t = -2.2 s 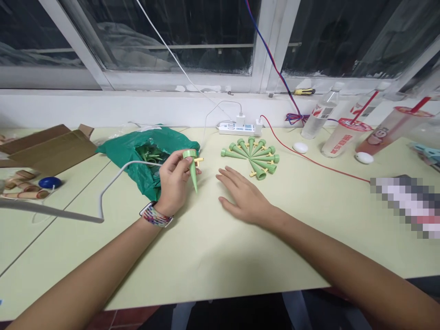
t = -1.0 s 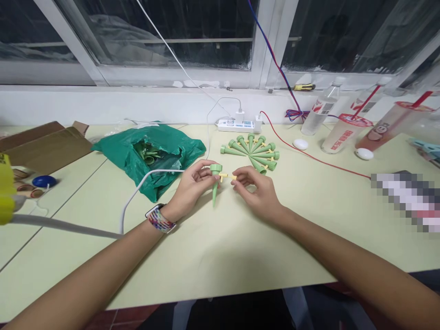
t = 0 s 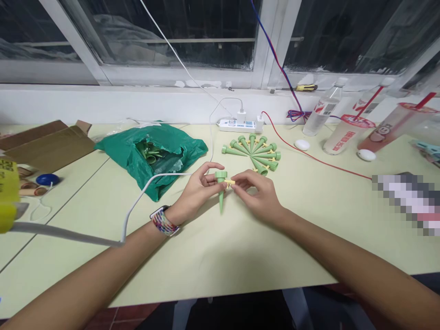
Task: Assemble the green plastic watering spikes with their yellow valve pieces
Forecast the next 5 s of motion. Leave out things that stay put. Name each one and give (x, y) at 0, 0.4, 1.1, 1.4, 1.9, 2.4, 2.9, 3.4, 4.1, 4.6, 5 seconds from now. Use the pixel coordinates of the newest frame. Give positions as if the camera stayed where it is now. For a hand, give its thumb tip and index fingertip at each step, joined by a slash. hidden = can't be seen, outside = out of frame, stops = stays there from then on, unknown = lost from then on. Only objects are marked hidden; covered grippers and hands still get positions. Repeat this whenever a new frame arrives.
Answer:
left hand: (230, 184)/(223, 169) (232, 186)/(223, 170) (226, 191)/(225, 177) (226, 196)/(230, 183) (227, 186)/(220, 171) (228, 186)/(222, 171) (231, 186)/(224, 172) (237, 193)/(230, 169) (235, 192)/(231, 175) stops
right hand: (234, 185)/(231, 184) (235, 185)/(232, 186) (234, 185)/(232, 191) (237, 183)/(235, 197) (234, 181)/(234, 190) (237, 180)/(235, 193) (234, 186)/(236, 191) (237, 182)/(242, 200) (235, 183)/(244, 199) (234, 186)/(240, 193) (235, 187)/(241, 196)

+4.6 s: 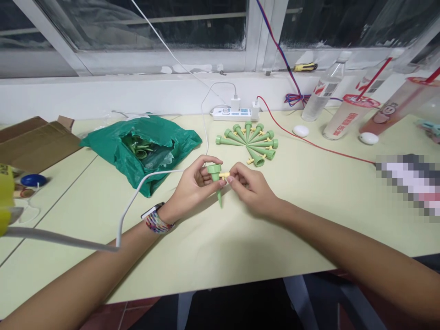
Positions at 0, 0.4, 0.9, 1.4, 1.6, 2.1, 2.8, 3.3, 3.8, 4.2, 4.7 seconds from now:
green watering spike with yellow valve: (217, 181) (217, 181) (219, 181) (217, 179) (218, 185) (218, 179) (221, 187) (220, 184) (224, 180) (226, 183) (219, 170)
left hand: (231, 181)/(224, 165) (231, 182)/(224, 166) (230, 183)/(224, 167) (226, 185)/(224, 169) (230, 185)/(226, 169) (227, 185)/(223, 169) (232, 185)/(230, 171) (232, 186)/(229, 169) (227, 176)/(229, 159) (229, 179)/(230, 165) (222, 169)/(210, 160)
right hand: (228, 177)/(234, 184) (228, 178)/(235, 187) (229, 178)/(236, 187) (229, 176)/(241, 187) (228, 181)/(238, 188) (230, 177)/(241, 189) (230, 182)/(232, 187) (230, 174)/(234, 190) (231, 174)/(240, 184) (230, 178)/(240, 185) (223, 180)/(227, 178)

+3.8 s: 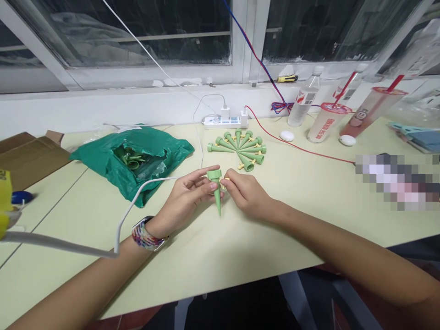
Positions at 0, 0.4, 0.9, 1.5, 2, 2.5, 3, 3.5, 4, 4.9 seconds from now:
green watering spike with yellow valve: (216, 187) (217, 190) (211, 178) (218, 168) (219, 159) (221, 157) (223, 152) stops
left hand: (218, 183)/(219, 167) (219, 186)/(221, 172) (213, 177)/(202, 169) (214, 175)/(206, 170) (221, 164)/(212, 162) (223, 163)/(215, 160) (221, 149)/(216, 137) (226, 152)/(224, 142) (229, 159)/(225, 143) (222, 194)/(234, 176)
right hand: (222, 181)/(231, 190) (222, 185)/(231, 192) (215, 187)/(219, 185) (234, 167)/(230, 159) (253, 153)/(250, 148) (252, 153)/(249, 147) (237, 162)/(242, 144) (239, 162)/(242, 150) (239, 161)/(241, 152) (227, 190)/(234, 197)

